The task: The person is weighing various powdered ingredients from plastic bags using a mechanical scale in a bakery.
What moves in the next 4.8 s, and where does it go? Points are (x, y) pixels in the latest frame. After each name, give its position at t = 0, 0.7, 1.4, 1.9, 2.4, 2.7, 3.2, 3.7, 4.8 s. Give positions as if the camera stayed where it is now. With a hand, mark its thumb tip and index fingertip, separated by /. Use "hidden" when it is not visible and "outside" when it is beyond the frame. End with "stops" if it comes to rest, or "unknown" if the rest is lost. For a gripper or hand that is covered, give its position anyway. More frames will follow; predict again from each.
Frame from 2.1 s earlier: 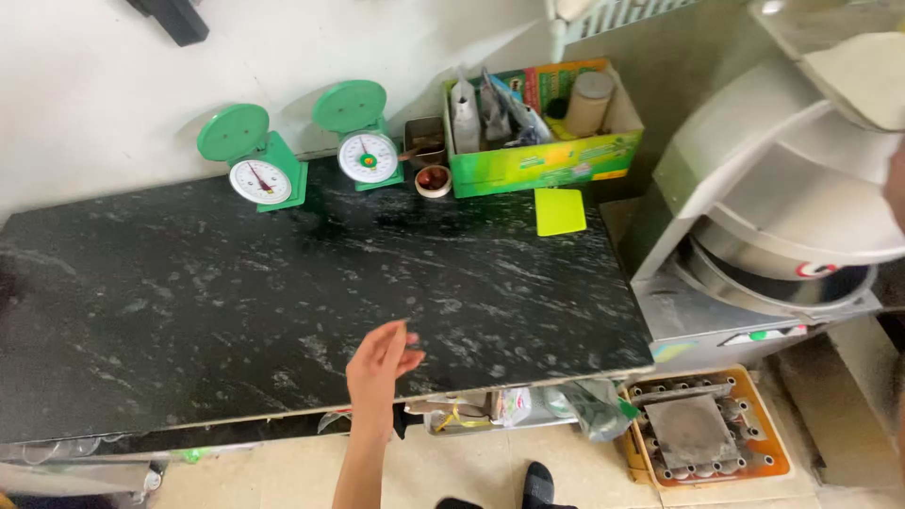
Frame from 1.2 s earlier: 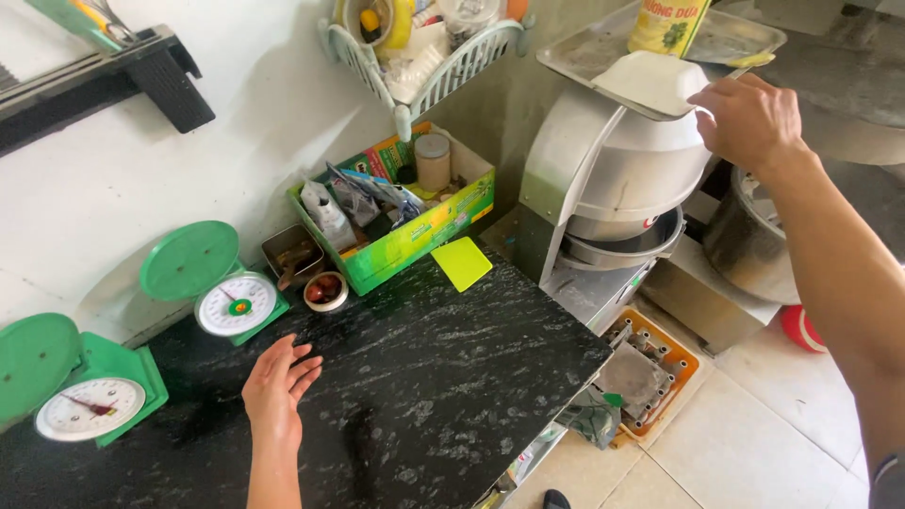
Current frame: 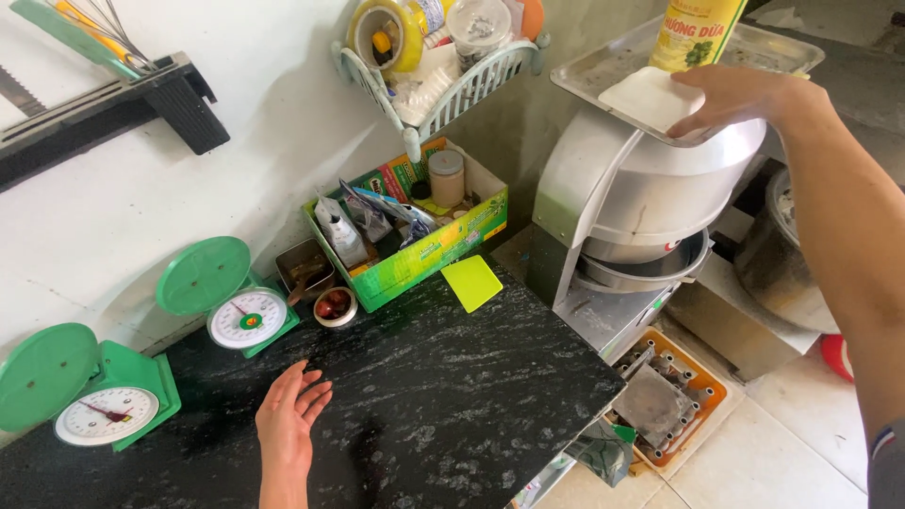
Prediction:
white foam tray: (652, 99) (641, 90) (498, 204) (392, 288) (267, 379) stops
green scale with green-centred dial: (231, 298) (231, 298) (231, 298) (238, 337) (275, 420) (286, 414) stops
flat purple-and-white I-OT salt bag: (366, 213) (366, 213) (366, 213) (366, 213) (366, 213) (366, 213) (361, 195) (362, 216) (353, 360)
left hand: (294, 375)/(303, 364) (296, 373)/(306, 363) (205, 299)/(207, 294) (229, 352)/(196, 342) (253, 448)/(230, 429) (291, 491)/(256, 483) (357, 504)/(315, 481) (368, 466)/(323, 451) (389, 424)/(403, 403)
right hand: (673, 138)/(673, 75) (679, 132)/(636, 70) unknown

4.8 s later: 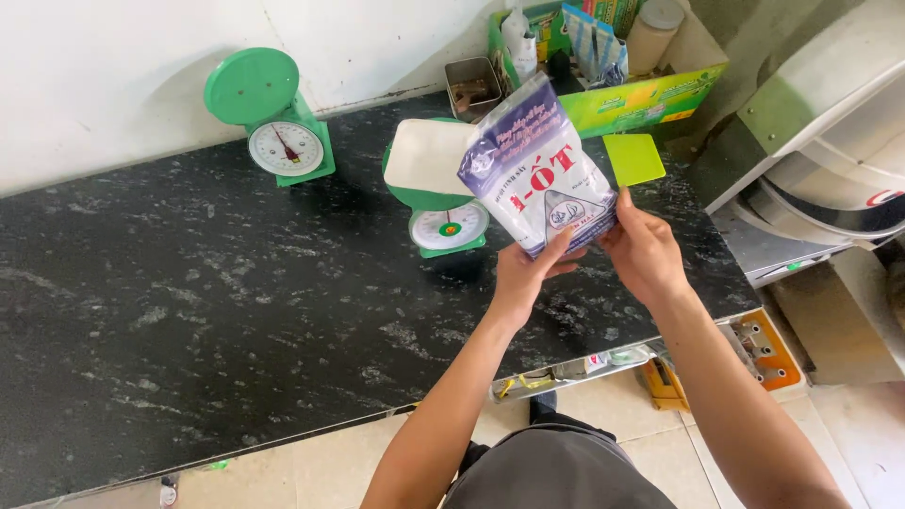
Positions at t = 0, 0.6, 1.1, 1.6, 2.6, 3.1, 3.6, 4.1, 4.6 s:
flat purple-and-white I-OT salt bag: (540, 173) (578, 212) (605, 170) (568, 129) (485, 115) (499, 96) (465, 103) (463, 101) hidden
left hand: (565, 237)/(570, 230) (584, 174)/(570, 165) (623, 110)/(606, 131) (509, 69)/(505, 85) unknown
right hand: (625, 199)/(601, 204) (656, 203)/(646, 214) (673, 183)/(629, 153) (611, 180)/(598, 169) (547, 150)/(540, 131) (562, 110)/(554, 102) (534, 79)/(536, 80) (507, 59)/(512, 59) unknown

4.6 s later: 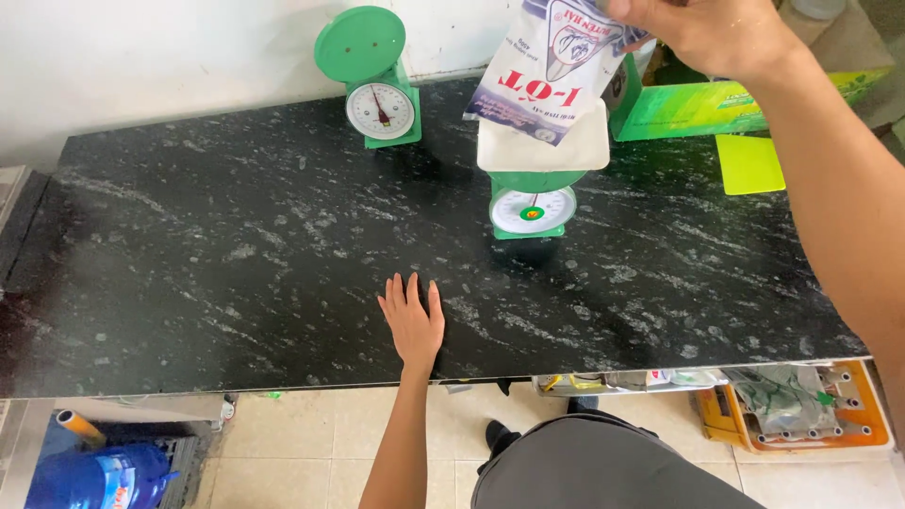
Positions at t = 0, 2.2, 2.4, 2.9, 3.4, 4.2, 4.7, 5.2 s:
flat purple-and-white I-OT salt bag: hidden (545, 59) (547, 54) (564, 47) (608, 54) (572, 54) (556, 47) (573, 44)
left hand: (432, 287)/(413, 275) (431, 288)/(414, 275) (431, 288)/(413, 274) (431, 288)/(414, 275) (431, 289)/(415, 275) (510, 126)/(480, 88) (503, 122)/(504, 121) (510, 126)/(509, 111)

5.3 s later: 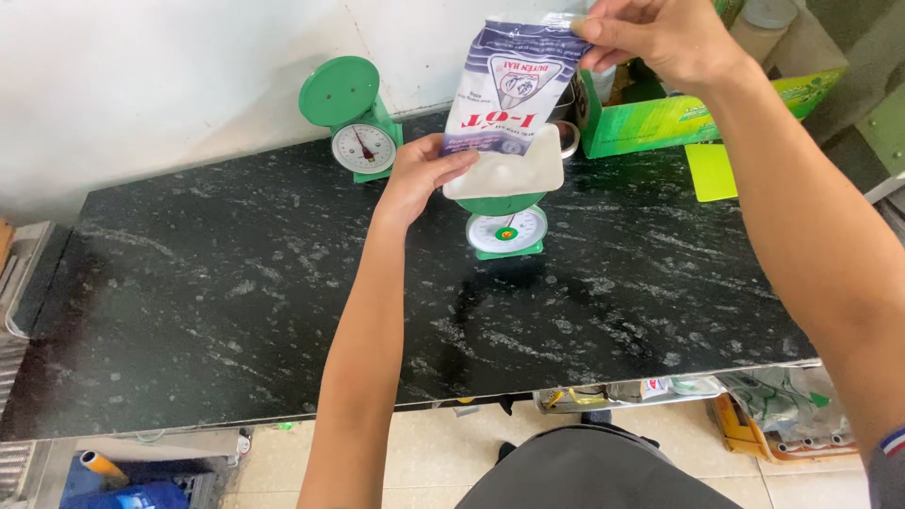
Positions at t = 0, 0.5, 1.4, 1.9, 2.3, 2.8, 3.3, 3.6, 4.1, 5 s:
flat purple-and-white I-OT salt bag: (512, 89) (523, 82) (634, 110) (649, 197) stops
fuller purple-and-white salt bag: hidden hidden hidden (710, 75) (681, 95) (700, 30) (620, 221) (601, 261) (589, 267) (582, 269)
blue-and-white striped packet: (693, 34) (693, 34) (693, 34) (693, 34) (693, 34) outside (658, 74) stops
left hand: (468, 154)/(468, 141) (467, 139)/(468, 127) (416, 133)/(417, 123) (446, 272)/(439, 266) (482, 277)/(460, 266) (486, 277)/(461, 265) (570, 276)/(546, 240) (586, 242)/(579, 235) (569, 248)/(570, 244) (555, 250)/(556, 246)
right hand: (591, 23)/(585, 28) (625, 37)/(617, 45) (715, 134)/(700, 133) (735, 120)/(738, 111) (695, 100)/(694, 83) (735, 12)/(733, 2) (635, 197)/(629, 192) (617, 236)/(612, 225) (616, 253)/(627, 248) (615, 256)/(626, 249)

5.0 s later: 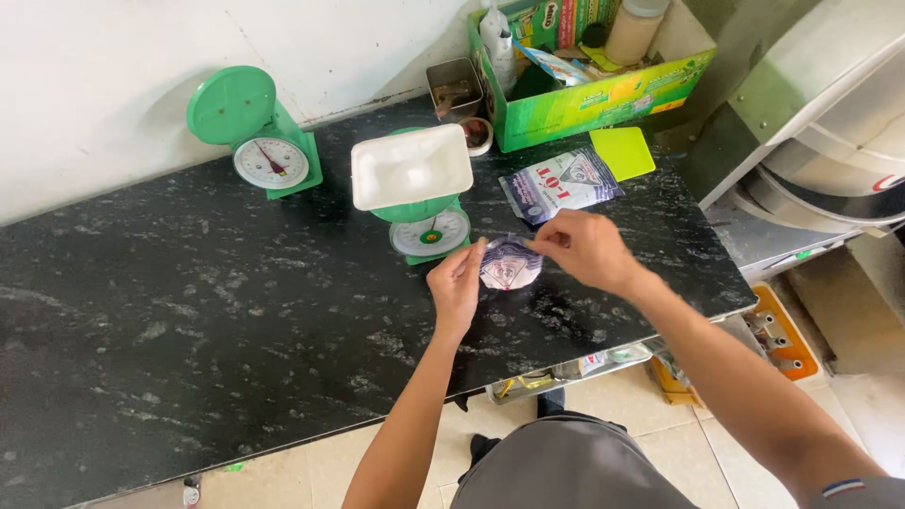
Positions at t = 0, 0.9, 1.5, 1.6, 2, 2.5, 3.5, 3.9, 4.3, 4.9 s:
small steel scissors: hidden hidden hidden hidden outside outside (590, 98) (561, 231) (555, 240) (582, 245)
left hand: (479, 248)/(481, 243) (495, 267)/(492, 260) (478, 264)/(471, 258) (442, 277)/(436, 270) (393, 313)/(363, 305) (397, 322)/(367, 308) (451, 257)/(450, 242) (544, 217)/(564, 222) (556, 232)/(570, 239) (519, 230)/(508, 216)
right hand: (536, 248)/(545, 239) (537, 246)/(533, 243) (518, 215)/(528, 213) (516, 168)/(515, 165) outside outside (621, 109)/(613, 102) (615, 229)/(609, 220) (599, 262)/(589, 231) (609, 282)/(616, 253)

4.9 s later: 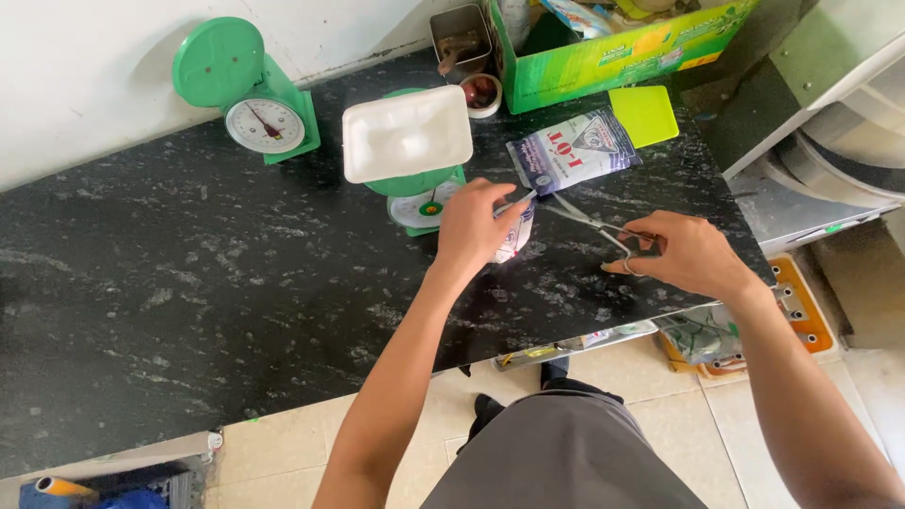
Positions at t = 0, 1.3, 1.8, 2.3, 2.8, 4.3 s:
fuller purple-and-white salt bag: (515, 229) (521, 239) (522, 237) (520, 238) (521, 238) (528, 255)
small steel scissors: (591, 223) (589, 219) (591, 218) (582, 224) (581, 226) (611, 217)
left hand: (523, 206)/(513, 189) (562, 209)/(556, 202) (561, 205)/(556, 200) (562, 205)/(556, 200) (563, 202)/(558, 199) (547, 176)/(543, 173)
right hand: (618, 264)/(627, 232) (614, 257)/(619, 212) (617, 251)/(617, 217) (605, 258)/(599, 226) (598, 257)/(595, 232) (621, 258)/(637, 217)

